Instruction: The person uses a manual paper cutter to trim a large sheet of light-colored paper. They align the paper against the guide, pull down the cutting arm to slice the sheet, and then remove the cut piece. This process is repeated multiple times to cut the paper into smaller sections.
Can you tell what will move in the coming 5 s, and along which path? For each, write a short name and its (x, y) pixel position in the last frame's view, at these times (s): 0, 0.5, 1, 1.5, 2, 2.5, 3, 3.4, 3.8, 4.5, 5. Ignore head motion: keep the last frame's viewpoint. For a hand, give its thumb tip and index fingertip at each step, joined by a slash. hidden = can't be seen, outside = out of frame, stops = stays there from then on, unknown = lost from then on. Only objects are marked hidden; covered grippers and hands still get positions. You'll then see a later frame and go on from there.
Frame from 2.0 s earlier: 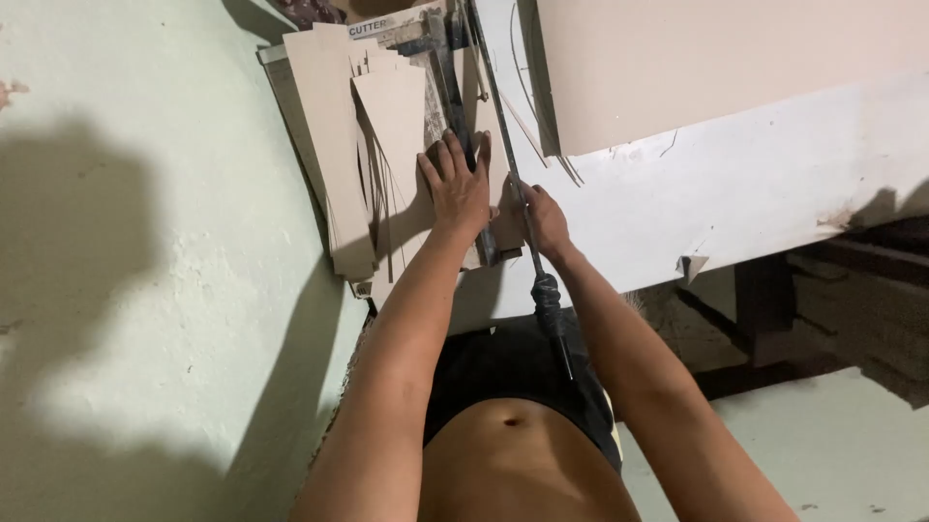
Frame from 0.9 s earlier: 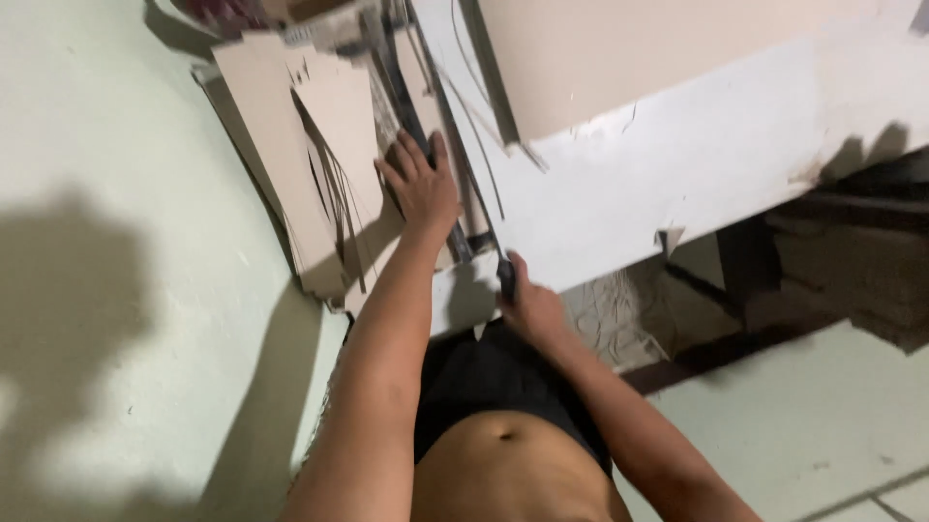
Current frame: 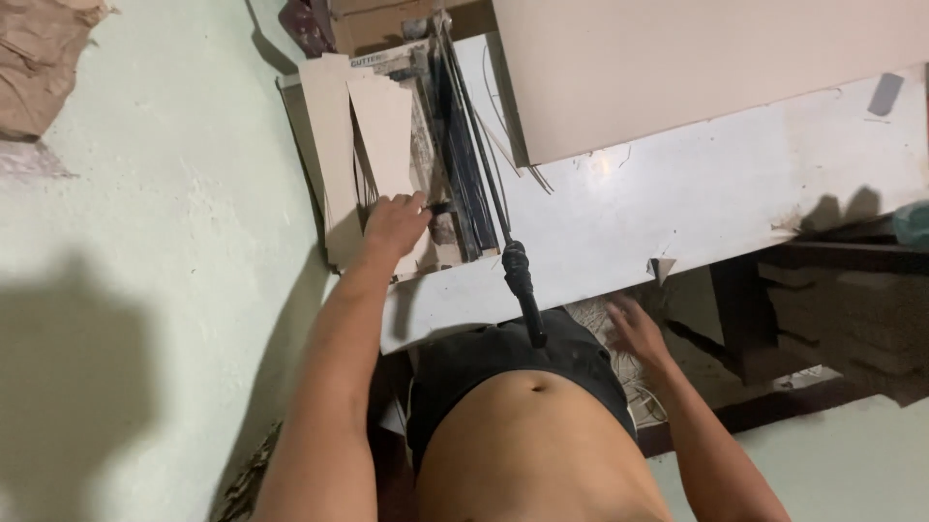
stack of cut paper strips: (363, 152) (363, 152) (363, 152) (363, 152) (363, 152) (363, 152) (363, 152) (362, 167) (371, 173) stops
thin paper trimmings: (511, 145) (511, 145) (494, 122) (493, 155) (632, 297) (699, 407) hidden hidden hidden hidden hidden
left hand: (407, 232)/(421, 222) (445, 323)/(443, 303) (513, 461)/(495, 462) (485, 451)/(478, 447) (432, 374)/(425, 362) (428, 347)/(418, 336) (420, 370)/(409, 361) (375, 224)/(337, 205) (345, 189)/(313, 179) stops
right hand: (601, 304)/(612, 299) (588, 277)/(596, 272) (494, 130)/(491, 104) (526, 202)/(506, 168) (654, 338)/(639, 318) (689, 429)/(702, 433) (607, 215)/(603, 191) (402, 160)/(423, 150) (382, 153)/(402, 157) (349, 160)/(395, 163) (348, 158)/(397, 173)

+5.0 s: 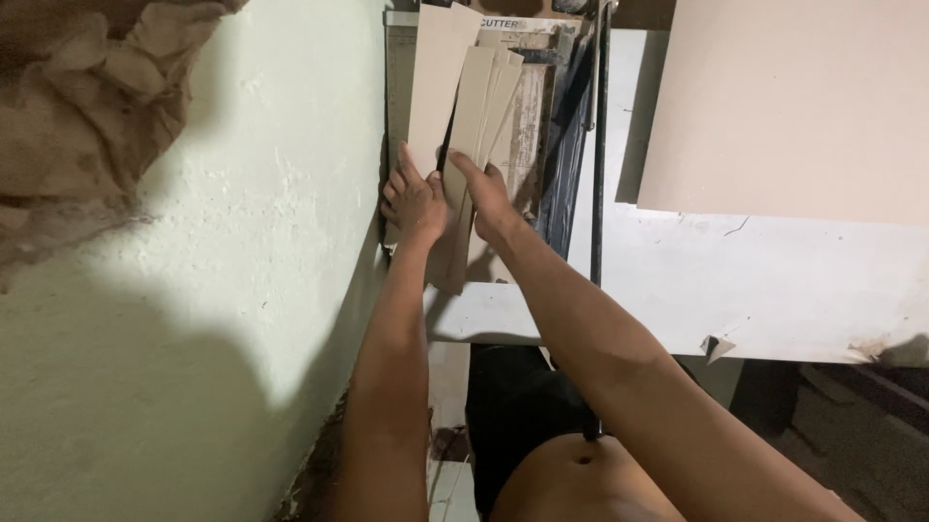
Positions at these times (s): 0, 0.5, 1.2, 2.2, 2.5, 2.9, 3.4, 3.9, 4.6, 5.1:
stack of cut paper strips: (456, 145) (491, 148) (451, 132) (429, 141) (430, 145) (431, 143) (439, 139) (443, 147) (451, 229) (474, 241)
left hand: (431, 173)/(399, 146) (432, 170)/(398, 145) (445, 126)/(409, 133) (452, 123)/(390, 121) (448, 132)/(389, 130) (449, 128)/(386, 127) (444, 127)/(401, 111) (398, 105)/(398, 136) (461, 277)/(428, 263) (468, 261)/(452, 253)
right hand: (448, 149)/(488, 167) (508, 146)/(527, 151) (438, 129)/(473, 127) (472, 160)/(488, 125) (498, 183)/(521, 138) (479, 171)/(492, 165) (484, 88)/(488, 104) (434, 114)/(463, 108) (446, 240)/(478, 230) (459, 223)/(487, 225)

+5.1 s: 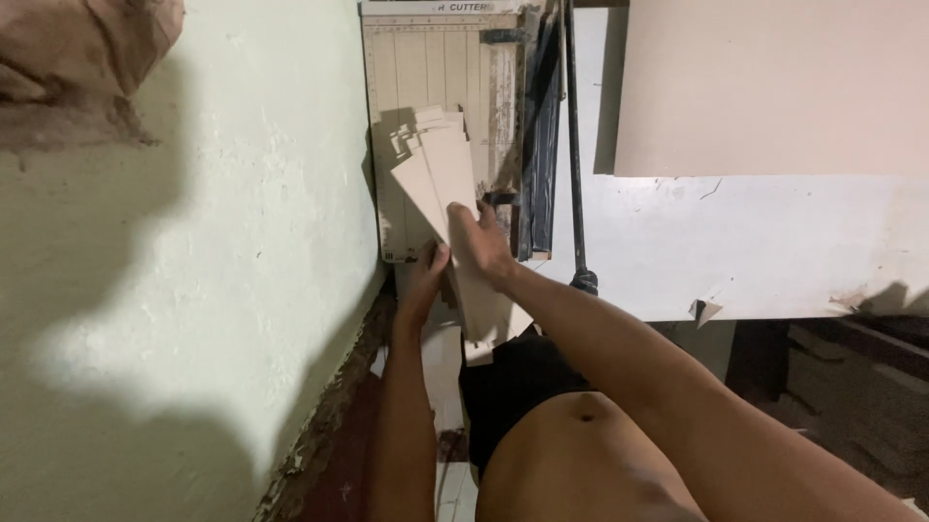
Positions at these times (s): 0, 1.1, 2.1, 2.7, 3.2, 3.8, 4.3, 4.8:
stack of cut paper strips: (459, 225) (429, 149) (421, 133) (455, 138) (432, 146) (432, 124) (428, 120) (434, 138)
left hand: (452, 231)/(437, 233) (444, 171)/(373, 154) (467, 177)/(395, 166) (479, 197)/(414, 136) (485, 221)/(376, 103) (493, 161)/(415, 84) (470, 128)/(403, 68) (482, 163)/(394, 135)
right hand: (440, 196)/(470, 204) (429, 180)/(463, 173) (382, 178)/(357, 121) (508, 83)/(578, 36) (450, 236)/(419, 60) (487, 159)/outside (377, 245)/(342, 47) (446, 84)/(430, 14)

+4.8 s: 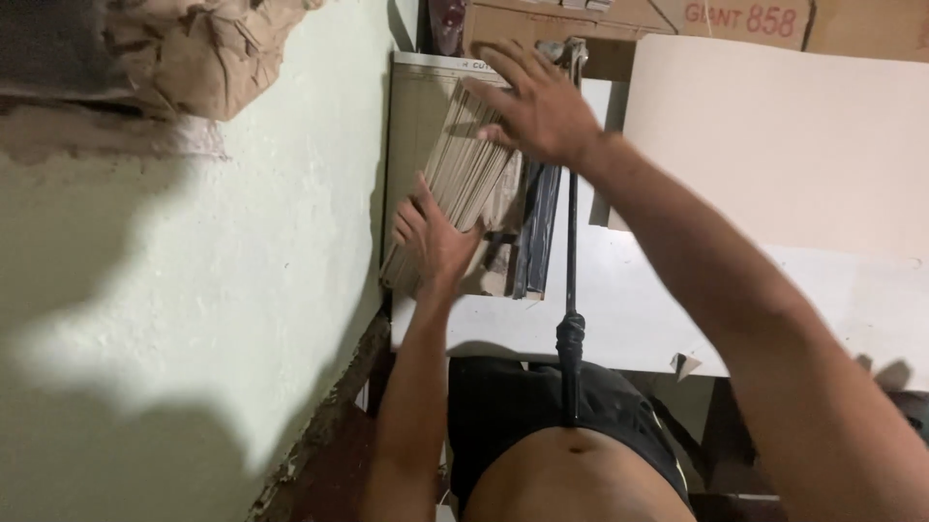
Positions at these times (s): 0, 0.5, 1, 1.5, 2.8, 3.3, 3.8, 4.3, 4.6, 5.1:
stack of cut paper strips: (453, 181) (455, 182) (455, 170) (447, 169) (462, 192) (454, 162) (460, 165) (451, 170) stops
left hand: (493, 207)/(415, 173) (453, 202)/(434, 170) (486, 209)/(423, 171) (476, 203)/(422, 180) (487, 210)/(445, 152) (479, 223)/(402, 182) (476, 206)/(422, 172) (475, 203)/(415, 177) stops
right hand: (472, 138)/(463, 77) (494, 210)/(464, 148) (451, 228)/(436, 170) (433, 197)/(419, 146) (460, 215)/(448, 133) (510, 210)/(519, 91) (633, 204)/(665, 135) (664, 22)/outside outside (710, 9)/outside

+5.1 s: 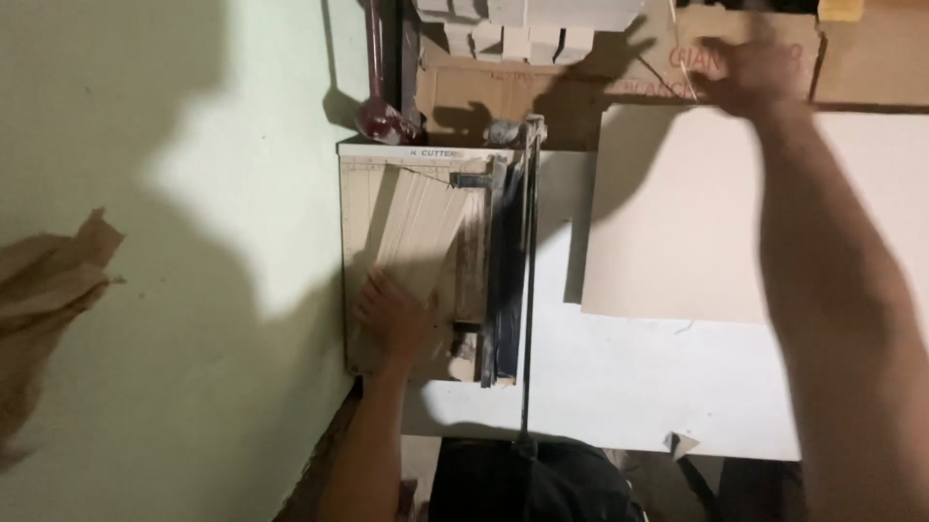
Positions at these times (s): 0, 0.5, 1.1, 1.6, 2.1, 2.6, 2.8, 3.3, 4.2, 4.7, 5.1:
stack of cut paper strips: (411, 261) (404, 257) (503, 163) (581, 17) outside outside outside outside outside outside outside
left hand: (437, 288)/(373, 267) (441, 291)/(374, 267) (638, 200)/(499, 127) (545, 74)/(538, 29) (485, 202)/(464, 170) (485, 204)/(466, 175) (483, 202)/(468, 175) outside outside outside outside
right hand: (687, 75)/(703, 38) (630, 38)/(671, 27) (591, 178)/(626, 98) (648, 3)/outside outside outside outside outside outside outside (669, 105)/(616, 96)

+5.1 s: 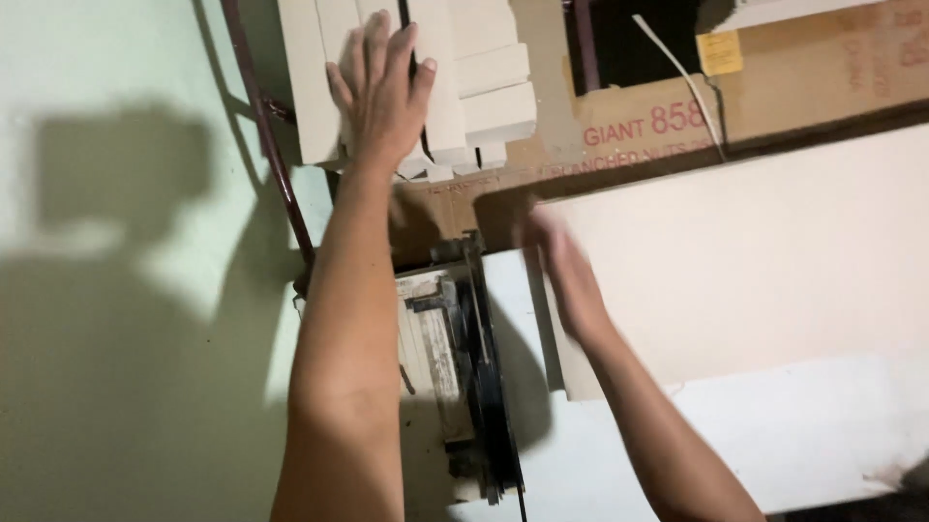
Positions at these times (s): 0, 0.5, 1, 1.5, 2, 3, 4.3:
paper cutter blade arm with black handle: (502, 391) (502, 391) (502, 391) (502, 391) (502, 391) (518, 487) (519, 447)
large beige paper sheet: (740, 261) (740, 261) (740, 261) (740, 261) (820, 290) (774, 341) (691, 366)
left hand: (432, 61)/(415, 25) (479, 341)/(476, 311) outside/(453, 498) outside/(446, 493) (592, 364)/(554, 342) outside outside/(375, 507)
right hand: (558, 233)/(518, 221) (659, 486)/(659, 479) outside (664, 458)/(666, 435) (705, 481)/(703, 457) (700, 448)/(701, 453) (588, 453)/(583, 443)

